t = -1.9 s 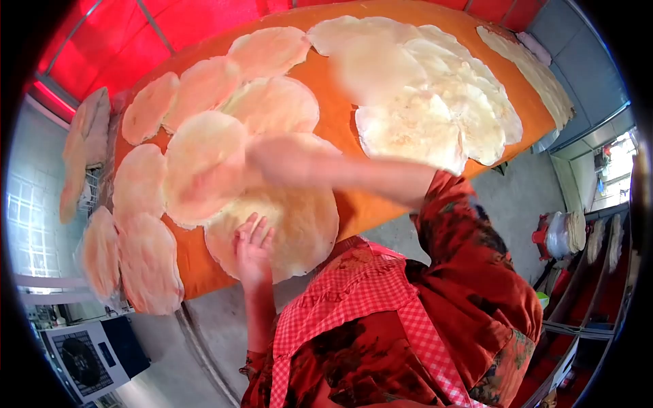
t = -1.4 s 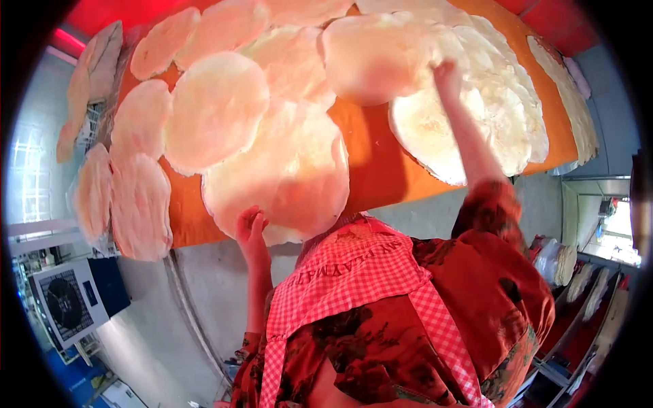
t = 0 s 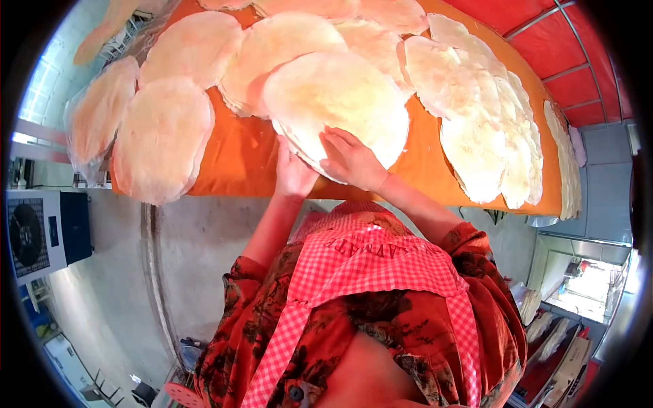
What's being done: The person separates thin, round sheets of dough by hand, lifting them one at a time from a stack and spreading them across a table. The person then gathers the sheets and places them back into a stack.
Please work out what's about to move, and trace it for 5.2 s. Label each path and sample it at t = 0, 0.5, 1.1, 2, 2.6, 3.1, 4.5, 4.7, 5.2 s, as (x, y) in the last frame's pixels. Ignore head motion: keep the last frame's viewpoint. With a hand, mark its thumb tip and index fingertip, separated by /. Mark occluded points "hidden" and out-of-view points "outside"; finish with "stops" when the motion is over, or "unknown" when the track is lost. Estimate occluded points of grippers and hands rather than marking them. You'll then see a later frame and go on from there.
thin round dough sheet: (337, 110) (338, 110) (336, 109) (318, 125) (373, 17) (418, 21) stops
stack of round dough sheets: (391, 14) (391, 14) (391, 14) (391, 14) (391, 14) (391, 14) (253, 28) (256, 115) (255, 113)
left hand: (280, 136)/(307, 121) (311, 142)/(314, 128) (301, 137)/(304, 129) (272, 153)/(282, 141) (310, 131)/(310, 124) (326, 123)/(324, 116) (249, 108)/(263, 100) (190, 147)/(213, 134) (215, 148)/(214, 137)
right hand: (325, 164)/(329, 134) (332, 153)/(332, 133) (309, 143)/(319, 129) (383, 177)/(400, 141) outside (425, 39)/(420, 40) (269, 21)/(274, 22) (353, 101)/(356, 98) (390, 43)/(394, 42)

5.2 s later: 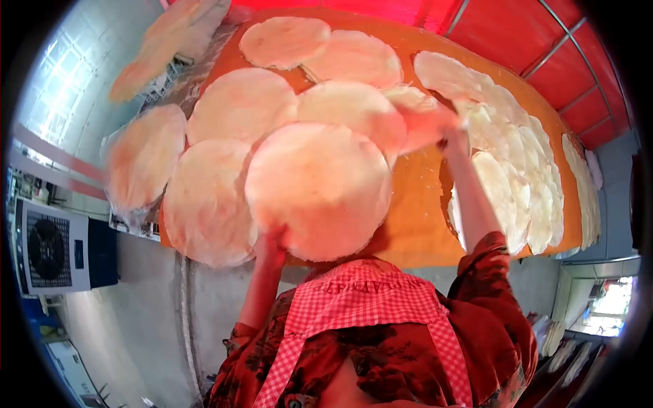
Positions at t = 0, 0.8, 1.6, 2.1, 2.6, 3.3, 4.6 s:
stack of round dough sheets: (318, 191) (238, 153) (234, 148) stops
thin round dough sheet: (418, 117) (317, 188) (336, 184) (342, 187) (355, 190) (408, 119) (448, 130)
thin round dough sheet: hidden hidden hidden hidden hidden (319, 178) (307, 167)
left hand: (283, 225)/(280, 212) (252, 223)/(281, 207) (320, 219)/(336, 216) (320, 217)/(332, 215) (330, 216)/(333, 212) (260, 193)/(262, 182) (278, 204)/(281, 193)
right hand: (439, 123)/(442, 122) (247, 210)/(240, 182) (336, 225)/(340, 207) (338, 226)/(340, 209) (341, 220)/(339, 215) (444, 93)/(443, 88) (290, 207)/(290, 194)

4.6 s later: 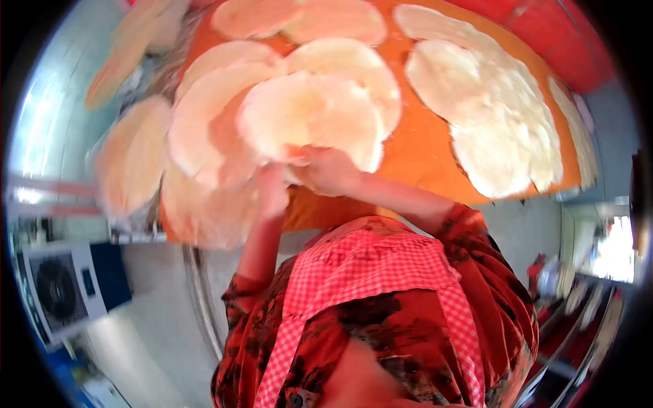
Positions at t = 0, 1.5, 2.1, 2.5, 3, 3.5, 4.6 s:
thin round dough sheet: (311, 120) (329, 78) (441, 50) (432, 55) (371, 26) stops
thin round dough sheet: (335, 20) (335, 20) (335, 20) (335, 20) (337, 18) outside (265, 111)
left hand: (285, 167)/(286, 154) (287, 73)/(292, 64) (343, 153)/(342, 150) (341, 155)/(341, 149) (341, 151)/(341, 146) (332, 155)/(330, 150) (253, 164)/(260, 155)
right hand: (300, 165)/(297, 152) (372, 64)/(371, 63) (481, 56)/(488, 51) (442, 56)/(449, 50) (371, 26)/(371, 31) outside (281, 148)/(280, 143)

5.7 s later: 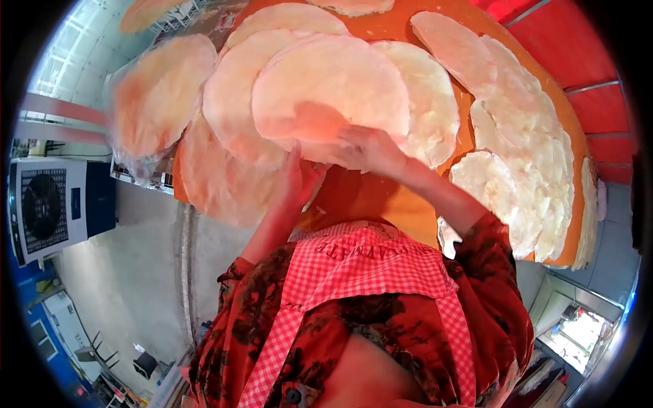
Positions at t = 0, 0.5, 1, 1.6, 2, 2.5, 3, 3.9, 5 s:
thin round dough sheet: (451, 49) (451, 49) (451, 49) (451, 49) (451, 49) (458, 42) (455, 35) hidden (450, 35)
thin round dough sheet: (331, 97) (324, 98) (325, 98) (395, 34) (458, 109) (448, 85) stops
thin round dough sheet: hidden hidden hidden (328, 111) (331, 103) (337, 104) (331, 105) (429, 98) (426, 159)
thin round dough sheet: (423, 102) (423, 102) (423, 102) (423, 102) (423, 102) (423, 102) (423, 102) hidden (389, 77)
left hand: (294, 143)/(308, 133) (280, 147)/(301, 133) (288, 144)/(307, 133) (290, 149)/(298, 140) (292, 154)/(298, 146) (306, 160)/(307, 159) (306, 163)/(306, 158) (278, 161)/(290, 156) (269, 172)/(255, 146)
right hand: (343, 149)/(343, 135) (343, 154)/(345, 141) (326, 160)/(329, 139) (436, 45)/(437, 44) (505, 155)/(519, 158) (432, 47)/(433, 45) outside (523, 132)/(520, 125) (382, 127)/(385, 127)

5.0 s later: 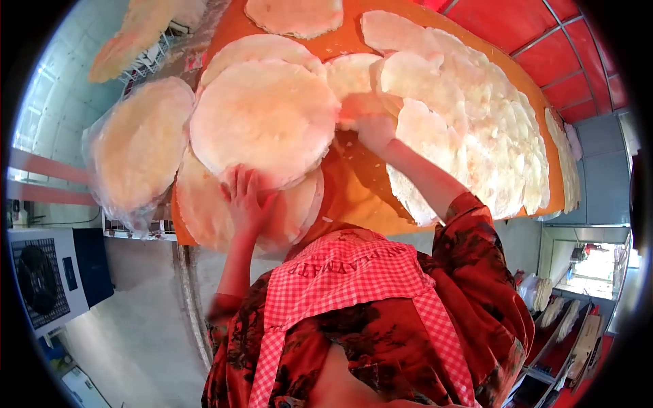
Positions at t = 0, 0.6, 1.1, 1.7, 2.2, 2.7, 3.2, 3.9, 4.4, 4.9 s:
thin round dough sheet: (357, 87) (423, 47) (207, 181) (219, 180) (199, 184) (207, 178) (212, 175) (395, 110) (409, 160) (409, 160)
thin round dough sheet: hidden hidden hidden hidden hidden hidden hidden (233, 172) (212, 175) (204, 175)
left hand: (272, 195)/(254, 172) (272, 193)/(258, 170) (152, 207)/(171, 188) (184, 223)/(201, 206) (178, 216)/(196, 197) (176, 219)/(201, 196) (200, 216)/(212, 204) (195, 217)/(204, 205) (175, 208)/(202, 189) (205, 221)/(207, 198)
right hand: (364, 130)/(366, 130) outside (173, 92)/(157, 73) (395, 185)/(394, 174) (222, 252)/(197, 223) (235, 215)/(232, 204) (212, 231)/(211, 217) (459, 143)/(457, 144) (240, 240)/(222, 210) (234, 201)/(235, 198)

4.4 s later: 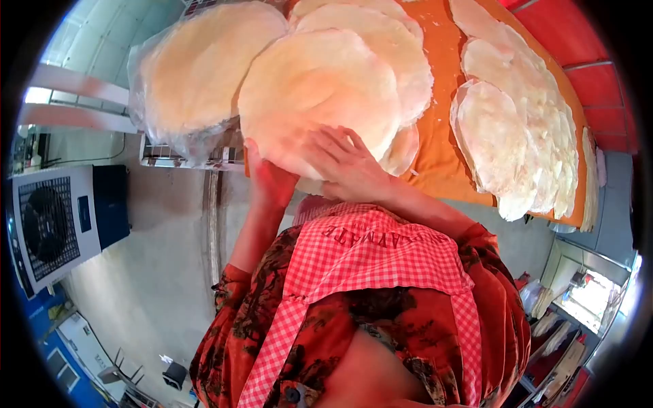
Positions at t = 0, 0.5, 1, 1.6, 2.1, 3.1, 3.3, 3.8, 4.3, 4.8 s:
thin round dough sheet: (318, 102) (312, 99) (312, 98) (317, 91) (366, 17) outside (467, 8) stops
thin round dough sheet: hidden hidden hidden hidden (317, 109) (311, 108) (316, 107) (321, 83) (472, 49) (478, 94)
left hand: (246, 137)/(283, 119) (286, 157)/(286, 130) (285, 147)/(281, 124) (295, 142)/(295, 133) (273, 153)/(272, 143) (260, 180)/(258, 160) (263, 178)/(261, 160) (230, 110)/(246, 92) (260, 158)/(262, 151) (263, 161)/(267, 156)
right hand: (325, 185)/(312, 146) (331, 138)/(327, 135) (330, 157)/(323, 135) (320, 123)/(327, 128) outside (517, 36)/(513, 38) (438, 64)/(436, 56) (294, 129)/(297, 99) (528, 100)/(528, 98) (414, 98)/(416, 100)

